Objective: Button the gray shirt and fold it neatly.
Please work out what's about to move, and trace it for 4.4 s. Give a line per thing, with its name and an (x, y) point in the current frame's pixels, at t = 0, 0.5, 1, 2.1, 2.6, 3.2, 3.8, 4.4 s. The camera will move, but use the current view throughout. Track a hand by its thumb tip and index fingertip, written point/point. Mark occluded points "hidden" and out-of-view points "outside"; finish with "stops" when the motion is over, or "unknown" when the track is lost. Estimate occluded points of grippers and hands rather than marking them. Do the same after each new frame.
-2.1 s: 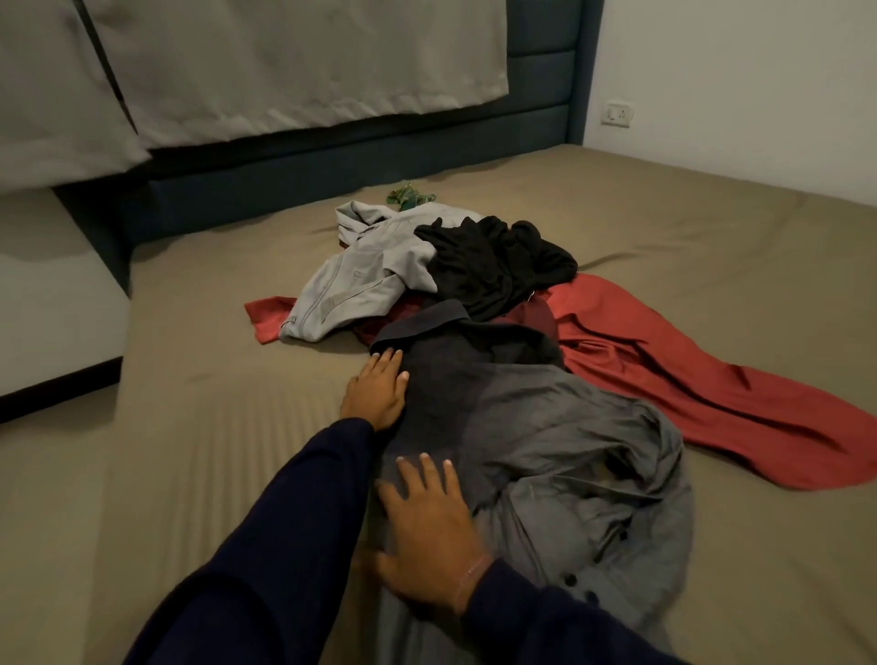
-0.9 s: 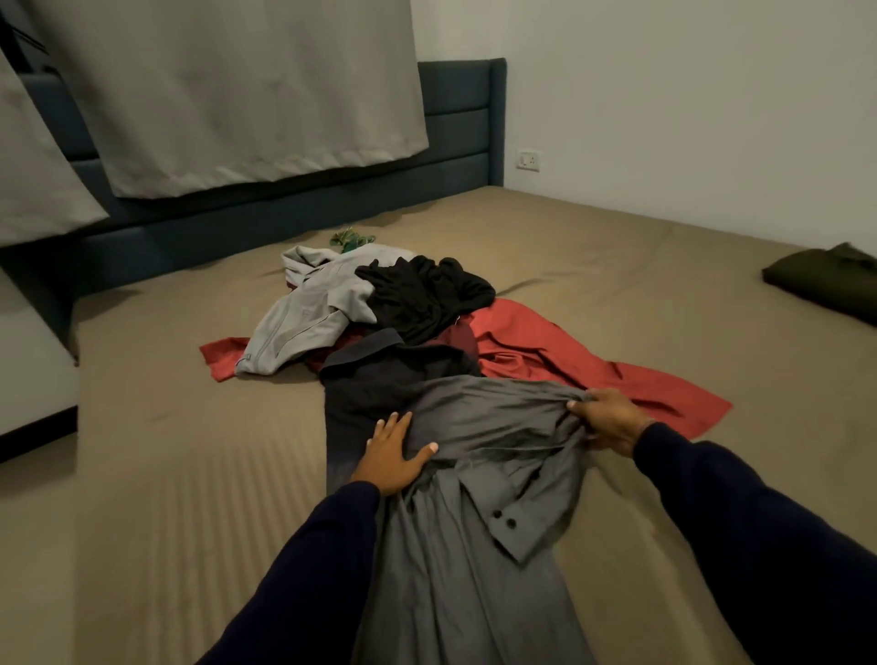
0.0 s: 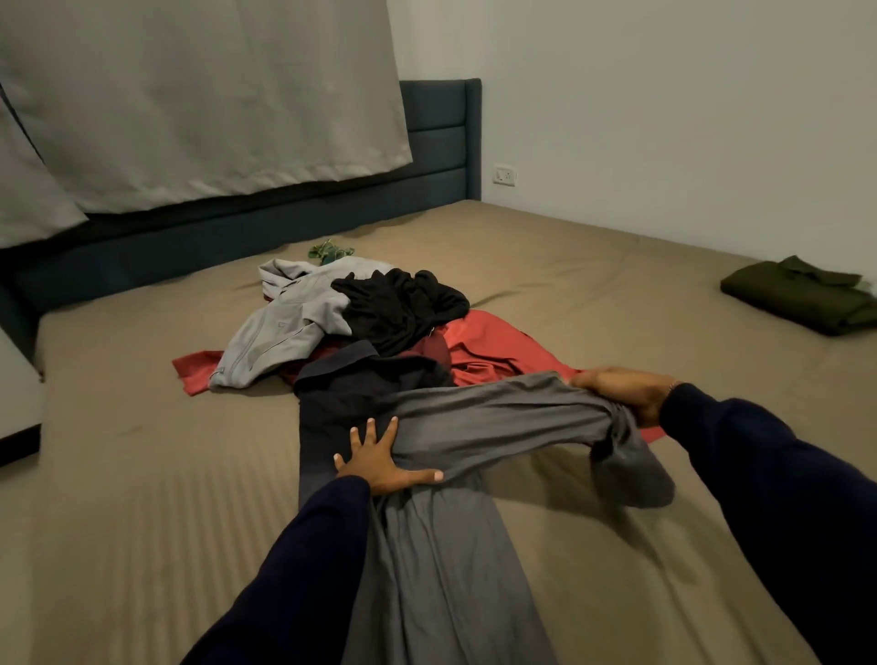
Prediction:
gray button-up shirt: (432, 487) (435, 493) (412, 553) (404, 623) outside outside (420, 660) (426, 656)
left hand: (438, 476)/(394, 419) (441, 482)/(395, 416) (352, 412)/(395, 450) outside outside outside outside outside
right hand: (559, 389)/(562, 411) (586, 388)/(551, 374) (405, 444)/(359, 432) outside outside outside outside outside

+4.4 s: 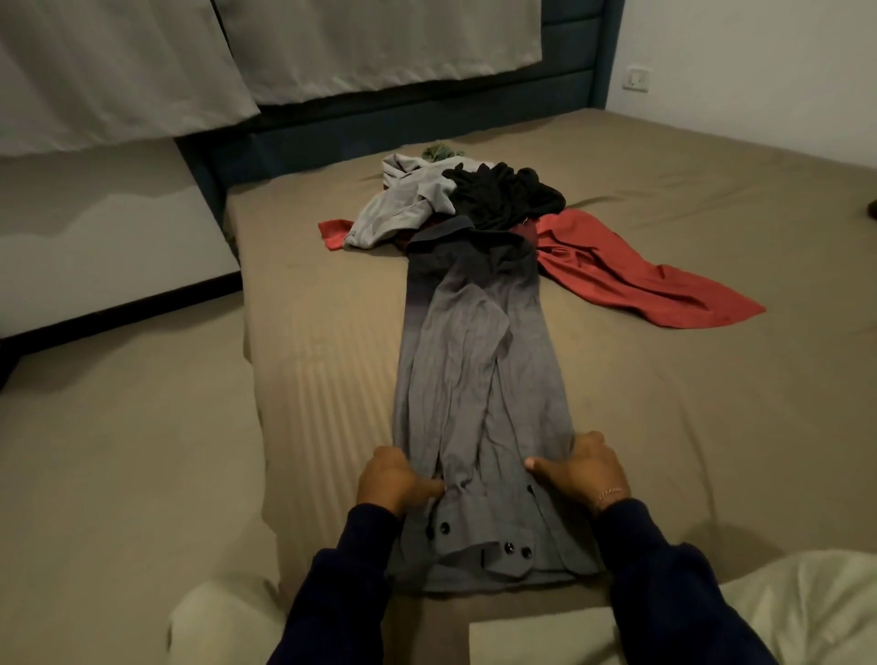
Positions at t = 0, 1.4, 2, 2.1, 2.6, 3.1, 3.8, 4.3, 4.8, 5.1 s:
gray button-up shirt: (482, 398) (478, 315) (469, 311) (467, 308) (462, 308) (464, 310) (471, 313) (464, 348) (469, 405) (466, 351)
left hand: (452, 487)/(411, 467) (394, 301)/(394, 306) (416, 297)/(404, 303) (426, 300)/(419, 315) (414, 298)/(414, 311) (407, 316)/(393, 331) (414, 357)/(401, 368) (401, 392)/(384, 373) (388, 474)/(392, 472) (385, 403)/(381, 374)
right hand: (520, 460)/(570, 451) (548, 285)/(543, 293) (447, 322)/(473, 302) (455, 310)/(471, 306) (468, 297)/(472, 294) (458, 322)/(468, 304) (531, 358)/(544, 367) (527, 406)/(557, 395) (552, 499)/(551, 473) (543, 356)/(550, 361)

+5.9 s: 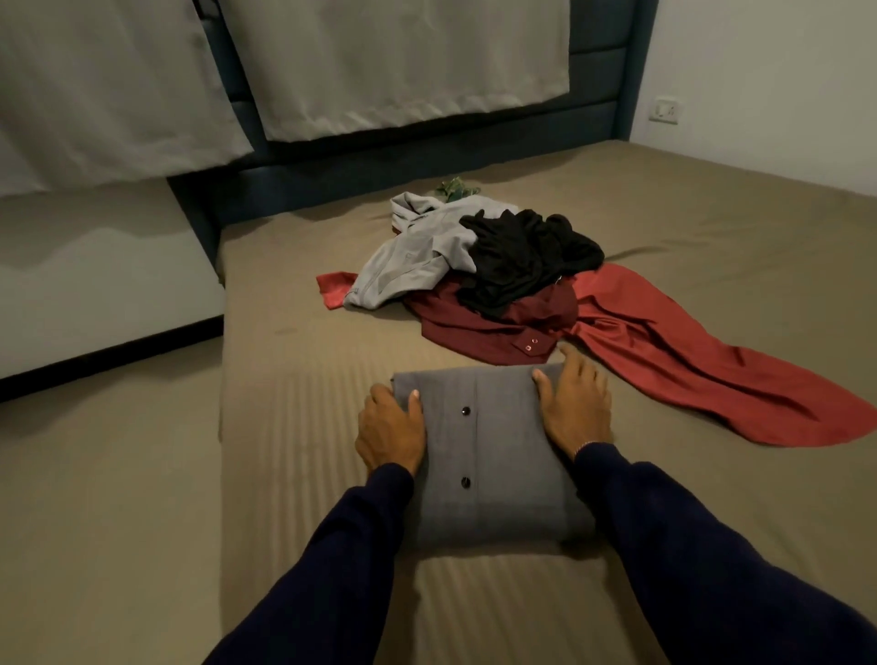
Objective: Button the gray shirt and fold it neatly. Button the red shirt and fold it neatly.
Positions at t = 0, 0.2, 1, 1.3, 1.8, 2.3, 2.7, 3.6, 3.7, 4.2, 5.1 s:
gray button-up shirt: (491, 455) (490, 463) (490, 464) (496, 450) (628, 418) (679, 456) (765, 496) outside outside outside (868, 524)
red button-up shirt: (678, 350) (678, 350) (678, 350) (678, 350) (678, 350) (678, 350) (678, 350) (678, 350) (678, 350) (678, 350) (627, 329)
left hand: (411, 391)/(391, 402) (472, 418)/(464, 381) (423, 438)/(388, 458) (438, 425)/(436, 417) (597, 320)/(643, 349) (542, 398)/(570, 412) (678, 427)/(651, 400) (857, 486)/(794, 474) (851, 474)/(829, 481) (815, 444)/(771, 439) (566, 349)/(566, 372)
right hand: (540, 372)/(561, 358) (485, 426)/(509, 383) (488, 447)/(513, 403) (457, 439)/(478, 403) (652, 344)/(594, 343) (755, 390)/(745, 403) (843, 445)/(802, 430) outside outside outside (591, 343)/(593, 365)

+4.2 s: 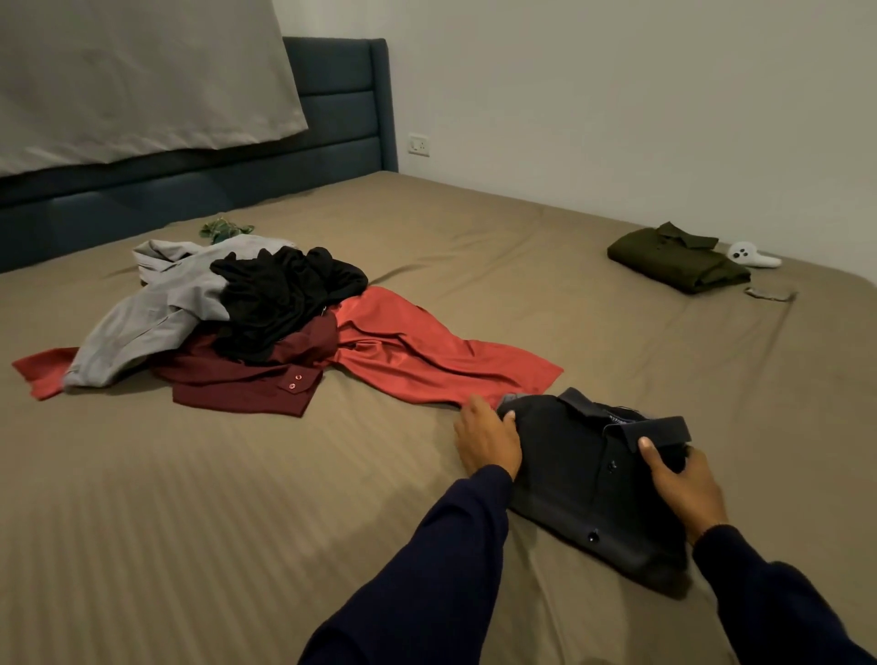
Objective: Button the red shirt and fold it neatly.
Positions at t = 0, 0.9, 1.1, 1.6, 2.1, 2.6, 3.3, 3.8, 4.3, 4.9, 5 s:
gray button-up shirt: (596, 480) (571, 527) stops
red button-up shirt: (418, 351) (358, 344) (275, 366) (182, 515) outside outside outside outside (32, 503) outside outside
left hand: (504, 407)/(483, 411) (311, 381)/(323, 402) (256, 368)/(298, 387) (226, 423)/(235, 427) outside outside outside outside unknown
right hand: (639, 436)/(659, 445) (336, 369)/(344, 389) (256, 390)/(245, 414) outside (56, 466)/outside (191, 205)/(210, 233) outside (105, 196)/(170, 250) outside unknown

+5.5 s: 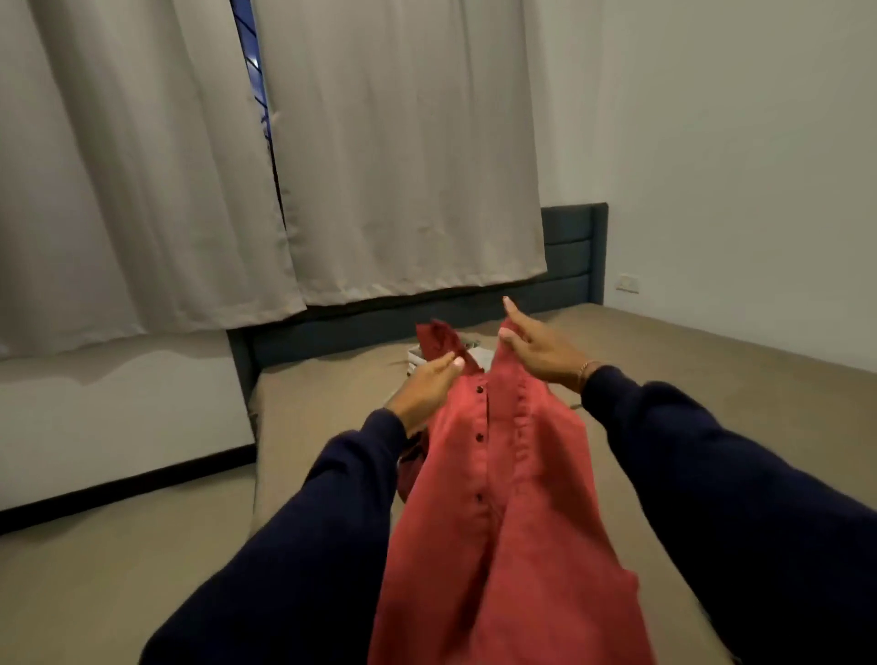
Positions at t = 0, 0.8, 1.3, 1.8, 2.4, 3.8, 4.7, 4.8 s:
red button-up shirt: (500, 514) (492, 560) (502, 584) (509, 585) (518, 603) (508, 596) stops
left hand: (465, 372)/(459, 374) outside outside outside outside outside outside outside
right hand: (502, 335)/(506, 300) outside outside/(556, 654) outside outside outside/(526, 657) outside outside

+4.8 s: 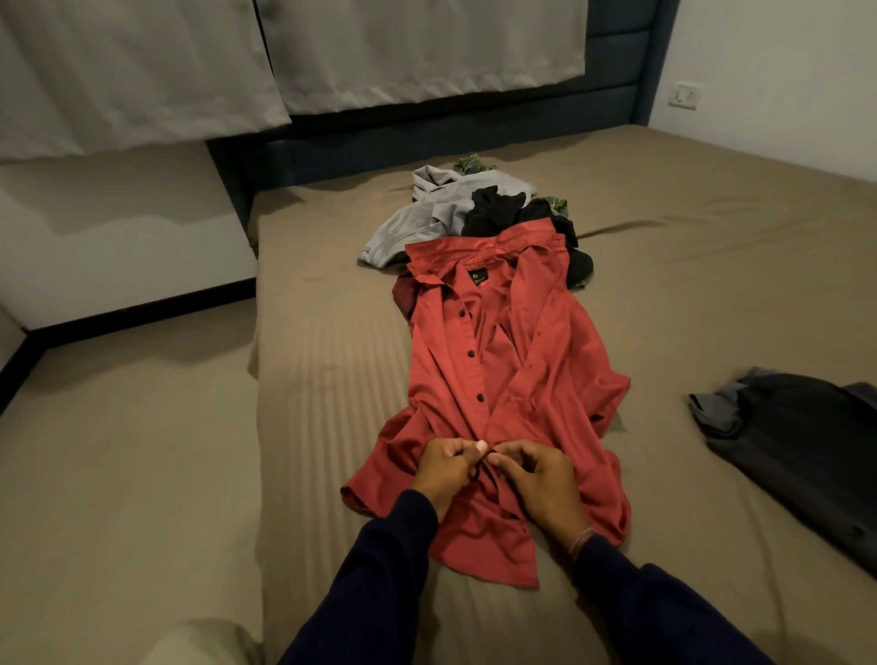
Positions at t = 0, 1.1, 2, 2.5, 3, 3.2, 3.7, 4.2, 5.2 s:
left hand: (483, 443)/(486, 463) (495, 468)/(493, 459) (491, 459)/(493, 459) (492, 457)/(493, 471) (491, 456)/(494, 469) (491, 457)/(495, 470) (498, 461)/(503, 458) (496, 512)/(501, 503) (513, 496)/(522, 497)
right hand: (492, 459)/(491, 454) (518, 517)/(526, 521) (501, 465)/(507, 473) (506, 461)/(507, 469) (502, 460)/(511, 469) (502, 463)/(508, 471) (496, 484)/(517, 476) (537, 498)/(540, 504) (526, 492)/(521, 500)

